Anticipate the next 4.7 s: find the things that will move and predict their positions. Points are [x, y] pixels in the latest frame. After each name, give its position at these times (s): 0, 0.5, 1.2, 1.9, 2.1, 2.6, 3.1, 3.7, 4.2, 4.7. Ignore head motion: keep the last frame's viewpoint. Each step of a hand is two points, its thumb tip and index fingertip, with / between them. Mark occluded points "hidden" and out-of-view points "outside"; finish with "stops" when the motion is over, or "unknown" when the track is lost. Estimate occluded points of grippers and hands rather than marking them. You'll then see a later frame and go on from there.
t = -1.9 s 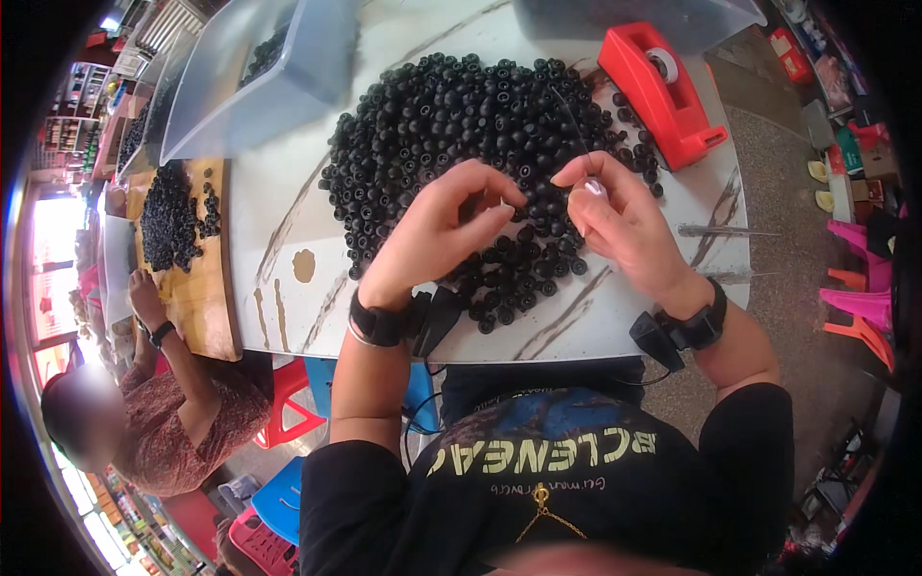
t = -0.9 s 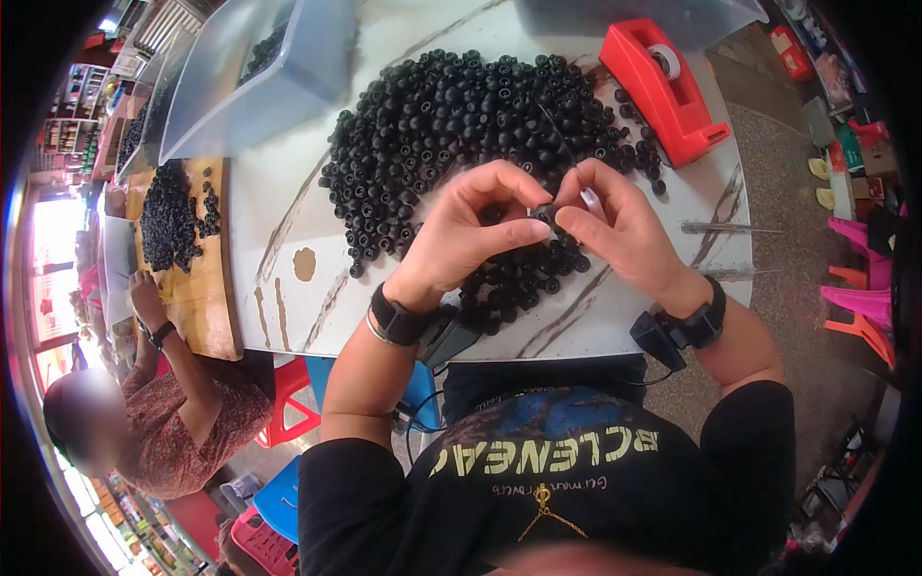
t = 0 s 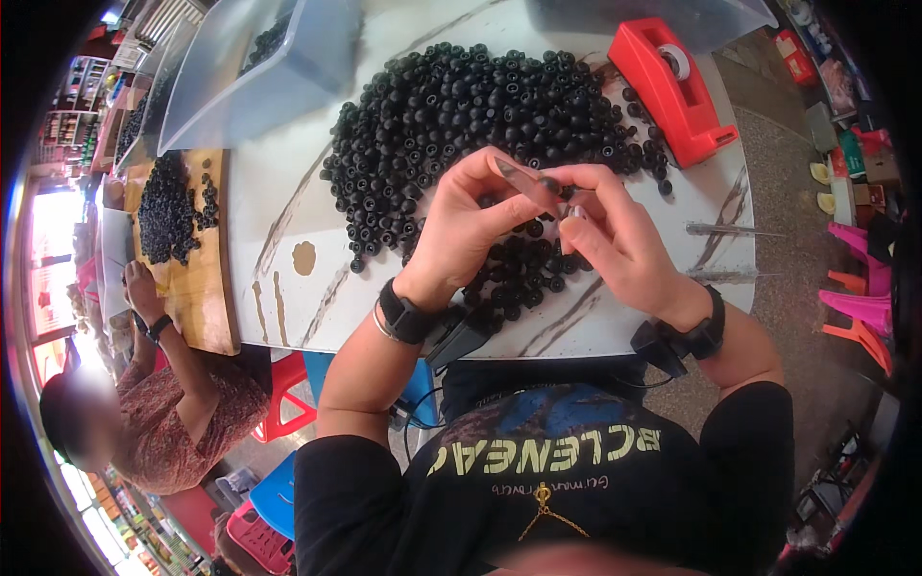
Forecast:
small metal knife: [550, 202] [551, 202] [557, 170] [548, 216] [550, 217] [555, 210] [568, 187] [589, 165] [585, 168] [570, 174]
round black plastic cap: [549, 186] [546, 189] [541, 197] [546, 199] [546, 202] [548, 213] [560, 223] [506, 174] hidden hidden
round black plastic cap: hidden hidden hidden hidden hidden hidden hidden hidden [497, 179] [541, 195]
left hand: [539, 199]/[523, 189] [537, 200]/[525, 189] [534, 205]/[526, 190] [522, 195]/[539, 195] [519, 194]/[538, 197] [533, 206]/[553, 204] [540, 203]/[557, 214] [501, 164]/[506, 163] [504, 195]/[498, 167] [542, 207]/[538, 180]
right hand: [568, 223]/[556, 183] [566, 225]/[554, 192] [585, 199]/[556, 178] [565, 232]/[545, 178] [565, 239]/[546, 183] [570, 232]/[552, 194] [572, 224]/[558, 192] [583, 206]/[571, 179] [580, 208]/[566, 187] [590, 200]/[563, 184]

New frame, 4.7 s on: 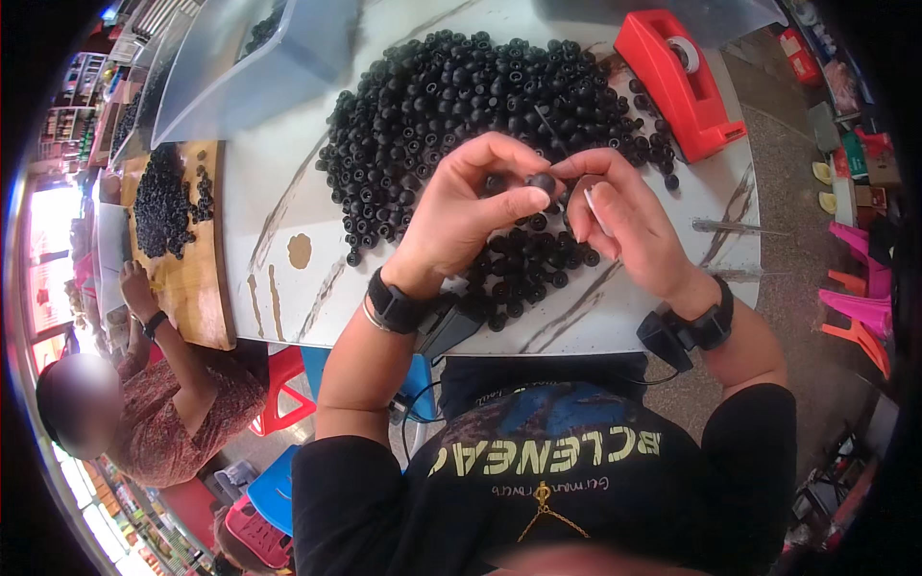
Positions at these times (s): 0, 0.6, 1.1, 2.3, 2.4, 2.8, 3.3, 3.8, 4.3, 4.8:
small metal knife: [572, 164] [559, 189] [558, 194] [570, 153] [571, 151] [572, 152] [574, 159] [576, 166] [568, 171] [563, 190]
round black plastic cap: [542, 186] [555, 180] [554, 186] [504, 154] [502, 155] hidden hidden hidden hidden hidden
round black plastic cap: hidden hidden hidden hidden hidden hidden [517, 211] [557, 203] [557, 186] [562, 180]
left hand: [542, 198]/[539, 170] [547, 193]/[534, 173] [546, 200]/[535, 186] [490, 143]/[510, 139] [485, 142]/[502, 140] [518, 192]/[521, 177] [520, 227]/[515, 200] [551, 203]/[545, 190] [552, 195]/[551, 174] [549, 191]/[540, 181]
right hand: [593, 191]/[564, 175] [572, 213]/[559, 173] [574, 215]/[559, 192] [587, 191]/[562, 166] stops

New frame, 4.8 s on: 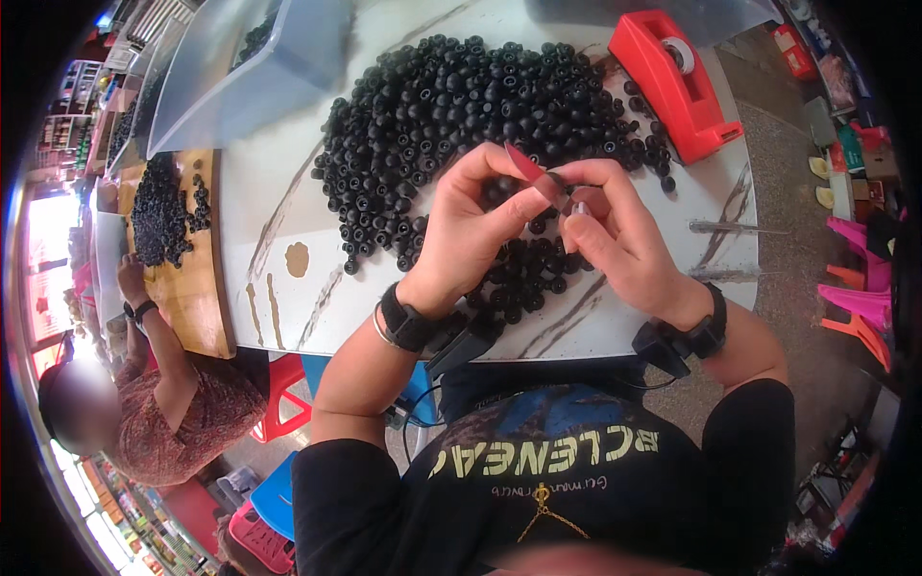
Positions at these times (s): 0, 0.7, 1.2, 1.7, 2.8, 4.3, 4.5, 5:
small metal knife: [558, 194] [570, 171] [586, 165] [584, 164] [590, 145] stops
round black plastic cap: [556, 184] [556, 192] [564, 205] [561, 215] hidden hidden hidden hidden
left hand: [544, 195]/[534, 186] [550, 206]/[542, 191] [555, 218]/[571, 184] [555, 221]/[567, 196] [480, 340]/[490, 285] [535, 334]/[548, 311] [506, 278]/[509, 254] [481, 257]/[479, 236]
right hand: [572, 221]/[562, 179] [588, 205]/[566, 190] [583, 201]/[571, 192] [573, 213]/[565, 201] [580, 187]/[569, 184] stops

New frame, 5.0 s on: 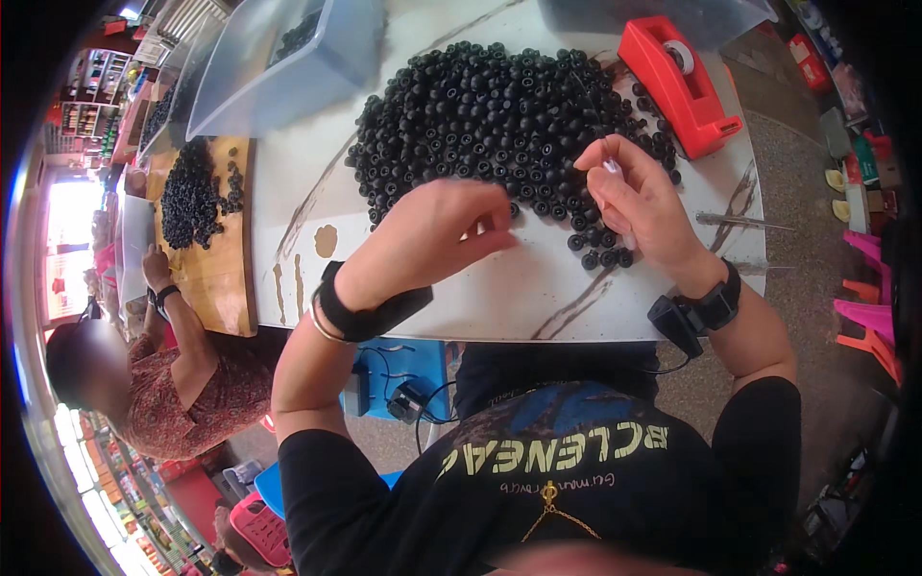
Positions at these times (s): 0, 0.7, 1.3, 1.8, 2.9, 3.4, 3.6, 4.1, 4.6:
small metal knife: [601, 138] [602, 141] [600, 135] [572, 170] [568, 175] [587, 152] [602, 141] stops
round black plastic cap: hidden hidden [554, 160] [556, 167] [564, 178] [579, 197] [548, 170] hidden hidden
left hand: [502, 240]/[501, 221] [548, 183]/[549, 165] [545, 158]/[560, 146] [549, 176]/[545, 156] [552, 184]/[543, 171] [565, 201]/[564, 186] [541, 177]/[538, 163] [531, 181]/[541, 167] [530, 193]/[530, 171]
right hand: [595, 173]/[582, 170] [594, 174]/[582, 169] [622, 151]/[585, 152] [590, 182]/[565, 169] [586, 195]/[571, 176] [586, 188]/[571, 173] stops

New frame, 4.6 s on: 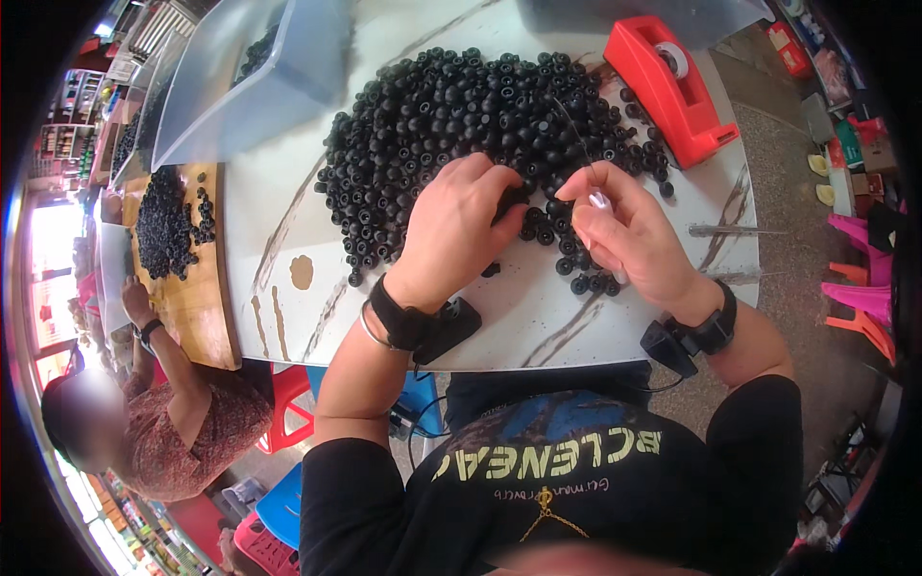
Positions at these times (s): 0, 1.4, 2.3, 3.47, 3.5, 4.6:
small metal knife: [588, 164] [593, 171] [555, 196] [591, 165] [590, 165] [556, 224]
round black plastic cap: [516, 194] [564, 217] [555, 192] [563, 215] [559, 212] [550, 204]
left hand: [514, 213]/[513, 190] [560, 226]/[554, 208] [548, 203]/[535, 192] [556, 222]/[561, 206] [554, 217]/[562, 200] [533, 195]/[542, 204]
right hand: [580, 214]/[566, 199] [583, 213]/[575, 213] [579, 227]/[562, 192] [583, 211]/[564, 189] [585, 207]/[564, 183] [567, 246]/[555, 192]

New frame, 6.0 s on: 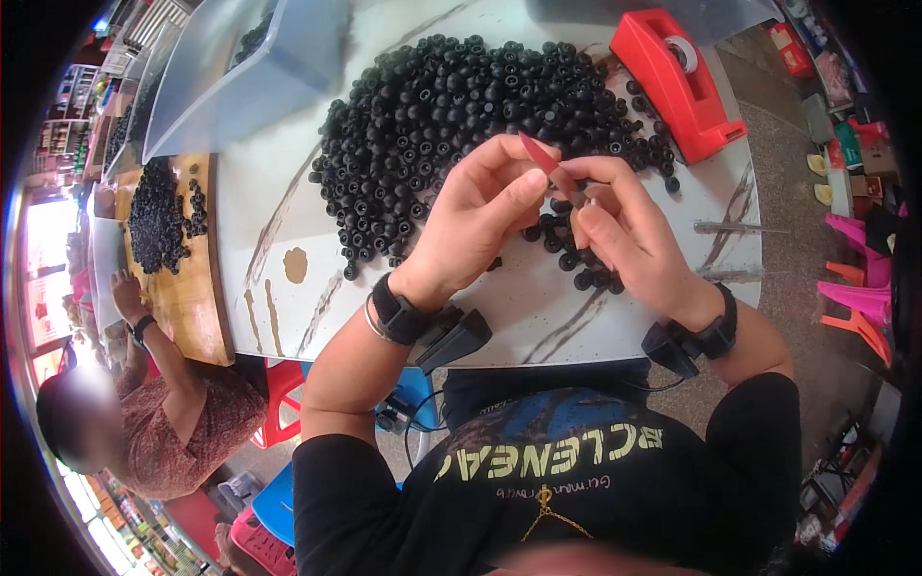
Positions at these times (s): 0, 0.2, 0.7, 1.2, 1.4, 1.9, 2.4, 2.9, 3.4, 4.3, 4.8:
small metal knife: [568, 186] [568, 188] [568, 192] [572, 172] [574, 169] [577, 172] [579, 169] [578, 168] [582, 166] [559, 198] [565, 195]
round black plastic cap: [556, 174] [560, 175] [560, 176] [558, 178] [554, 175] [505, 193] hidden hidden hidden hidden hidden
round black plastic cap: hidden hidden hidden hidden hidden hidden hidden [519, 187] [543, 182] [557, 184] [556, 192]
left hand: [543, 177]/[552, 159] [545, 182]/[550, 160] [544, 184]/[539, 168] [544, 180]/[543, 170] [540, 177]/[541, 164] [484, 132]/[507, 167] [479, 128]/[492, 159] [517, 200]/[515, 178] [546, 201]/[542, 175] [549, 203]/[539, 172] [548, 207]/[540, 181]
right hand: [585, 213]/[567, 177] [583, 218]/[570, 171] [580, 220]/[568, 168] [594, 202]/[567, 172] [597, 201]/[568, 173] [596, 204]/[569, 177] [600, 198]/[570, 180] [598, 199]/[568, 182] [600, 197]/[571, 180] [578, 228]/[563, 180] [586, 224]/[562, 190]

